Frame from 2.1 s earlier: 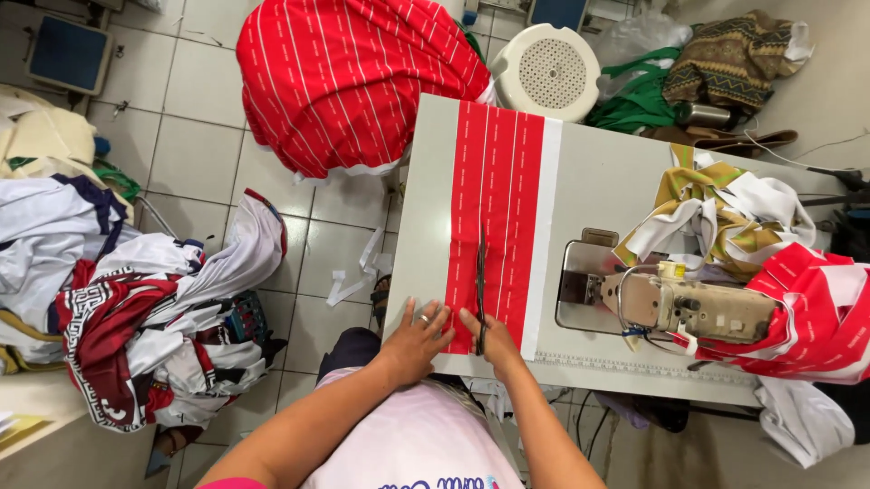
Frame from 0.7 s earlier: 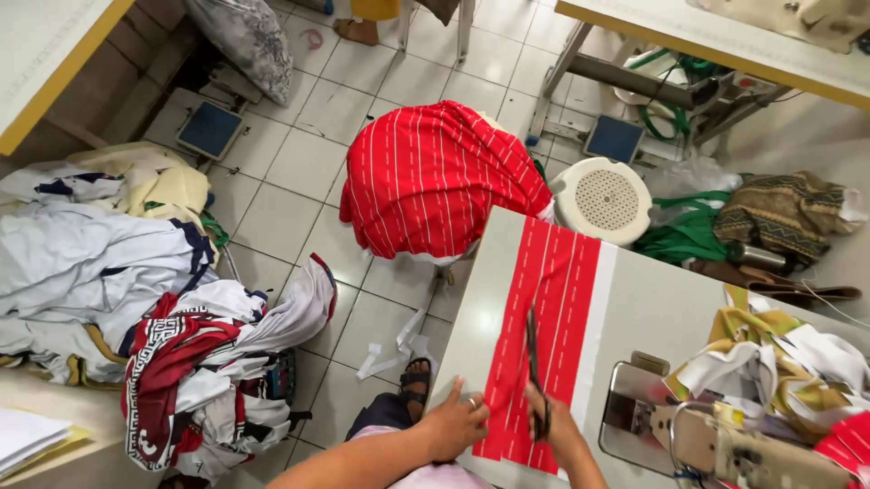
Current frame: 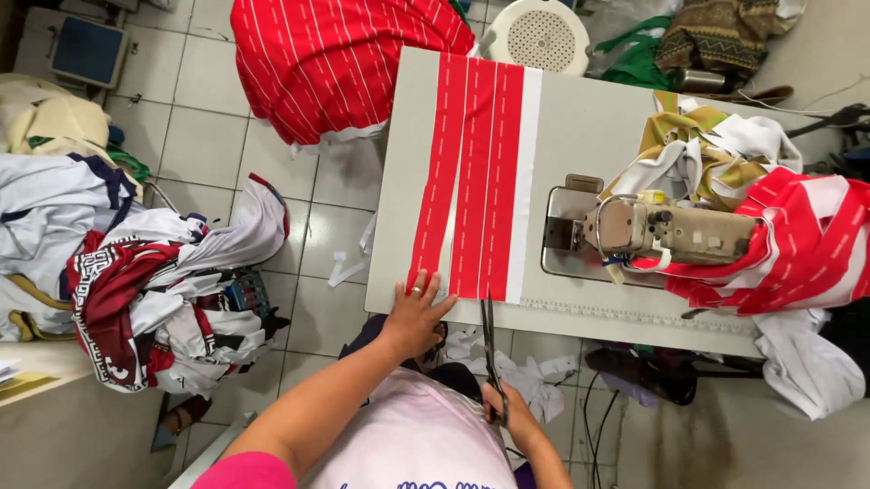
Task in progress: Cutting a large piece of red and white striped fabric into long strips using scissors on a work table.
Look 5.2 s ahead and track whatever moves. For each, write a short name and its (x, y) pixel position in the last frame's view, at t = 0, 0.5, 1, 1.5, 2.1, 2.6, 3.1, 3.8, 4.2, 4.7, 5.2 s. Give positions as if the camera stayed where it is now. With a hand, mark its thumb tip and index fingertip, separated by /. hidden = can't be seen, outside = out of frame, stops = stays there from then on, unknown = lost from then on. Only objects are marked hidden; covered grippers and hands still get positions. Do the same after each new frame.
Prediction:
black metal scissors: (491, 361) (475, 343) (480, 302) (487, 264) (485, 244) (486, 219) (485, 174) (487, 143) (514, 299) (512, 352) (505, 337)
left hand: (440, 338)/(454, 296) (440, 337)/(453, 299) (430, 335)/(450, 300) (433, 336)/(453, 304) (433, 308)/(453, 280) (429, 305)/(449, 280) (428, 297)/(448, 280) (424, 290)/(446, 279) (452, 307)/(473, 283) (470, 335)/(487, 302) (472, 338)/(488, 303)
right hand: (482, 386)/(487, 405) (455, 364)/(474, 381) (454, 320)/(466, 341) (466, 281)/(479, 305) (463, 258)/(473, 284) (464, 231)/(475, 258) (465, 189)/(475, 213) (467, 159)/(483, 176) (509, 325)/(520, 345) (500, 376)/(508, 388) (483, 359)/(502, 377)

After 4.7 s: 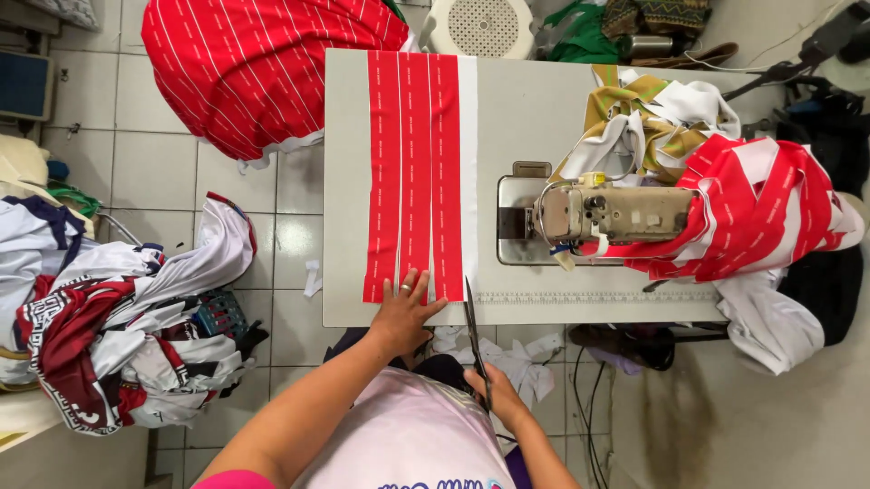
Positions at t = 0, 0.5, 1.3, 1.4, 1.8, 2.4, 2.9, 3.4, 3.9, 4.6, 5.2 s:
black metal scissors: (476, 346) (468, 332) (466, 279) (464, 268) (463, 236) (467, 204) (461, 164) (460, 136) (466, 169) (533, 397) (503, 376)
red and white striped fabric panel: (421, 177) (422, 178) (418, 176) (417, 176) (419, 175) (423, 174) (426, 175) (424, 173) (408, 163) (428, 184) (431, 206)
left hand: (430, 335)/(446, 299) (432, 338)/(446, 301) (423, 334)/(440, 305) (422, 334)/(441, 303) (420, 330)/(441, 300) (421, 310)/(444, 295) (424, 299)/(439, 293) (415, 296)/(437, 290) (418, 274)/(438, 242) (418, 320)/(432, 308) (426, 338)/(418, 308)
right hand: (464, 372)/(475, 383) (448, 357)/(469, 372) (441, 302)/(459, 323) (437, 287)/(455, 308) (432, 254)/(453, 278) (445, 231)/(463, 250) (439, 186)/(457, 204) (441, 152)/(459, 173) (461, 179)/(463, 212) (530, 420)/(540, 439) (498, 388)/(526, 422)

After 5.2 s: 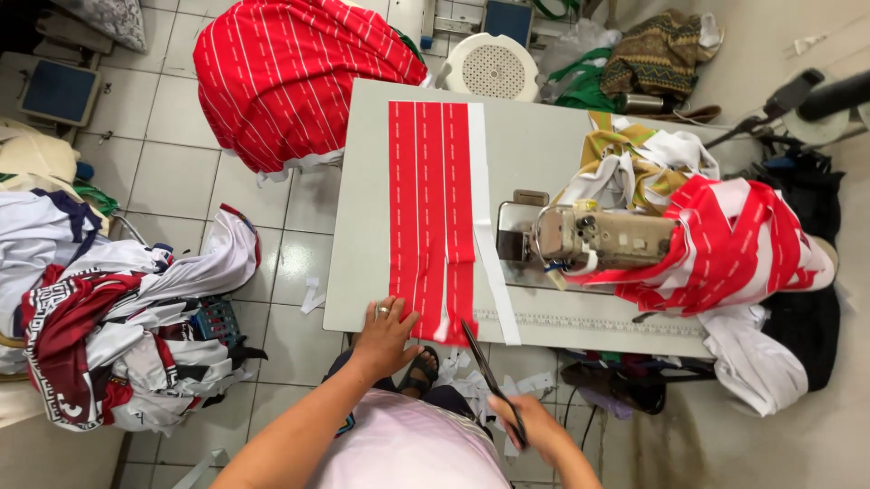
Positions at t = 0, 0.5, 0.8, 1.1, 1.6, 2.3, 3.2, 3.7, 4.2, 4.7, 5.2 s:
black metal scissors: (492, 384) (438, 304) (430, 312) (418, 277) (418, 265) (416, 227) (416, 177) (417, 156) (416, 138) (456, 292) (445, 273)
red and white striped fabric panel: (435, 221) (433, 213) (431, 211) (432, 213) (435, 212) (431, 208) (433, 198) (433, 196) (429, 199) (433, 208) (432, 211)
left hand: (419, 348)/(414, 317) (387, 319)/(399, 283) (375, 313)/(392, 280) (377, 314)/(394, 279) (378, 315)/(394, 281) (378, 292)/(395, 266) (375, 271)/(391, 247) (372, 269)/(390, 245) (371, 270)/(390, 245) (392, 294)/(411, 259) (390, 299)/(411, 270)
right hand: (487, 397)/(512, 431) (434, 329)/(443, 351) (430, 334)/(440, 357) (407, 301)/(421, 320) (400, 284)/(412, 303) (396, 246)/(413, 268) (397, 194)/(413, 214) (397, 172)/(413, 194) (399, 151)/(416, 173) (452, 314)/(463, 336) (428, 290)/(436, 312)

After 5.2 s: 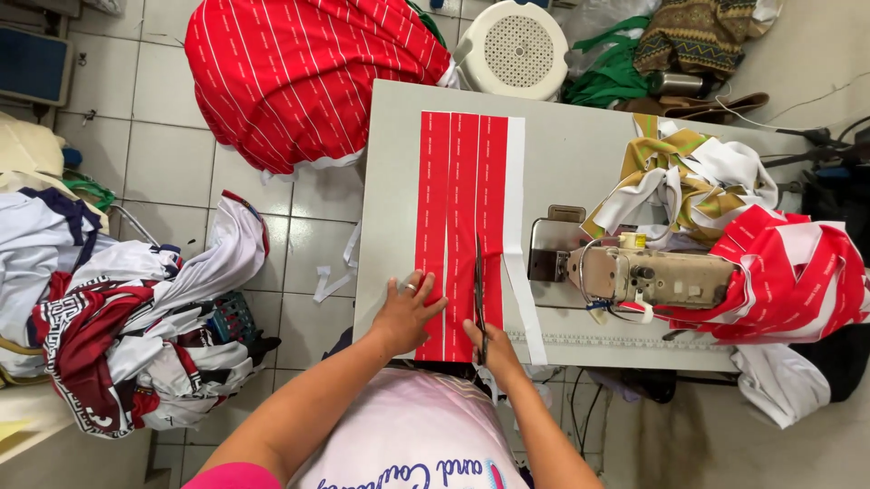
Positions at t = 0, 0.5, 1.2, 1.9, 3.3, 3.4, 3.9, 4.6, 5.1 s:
black metal scissors: (480, 302) (480, 276) (483, 228) (486, 193) (520, 330) (513, 309) (510, 271) (514, 232) (517, 200)
left hand: (426, 334)/(445, 301) (429, 336)/(446, 302) (428, 325)/(445, 299) (426, 320)/(444, 299) (451, 337)/(482, 316) (450, 339)/(478, 320) (453, 341)/(477, 321) (450, 332)/(474, 319) (450, 325)/(473, 319)
right hand: (463, 321)/(470, 342) (461, 296)/(473, 318) (465, 241)/(475, 267) (466, 207)/(480, 233) (510, 355)/(524, 376) (496, 331)/(508, 354) (489, 286)/(499, 310) (493, 247)/(505, 272) (496, 213)/(510, 239)

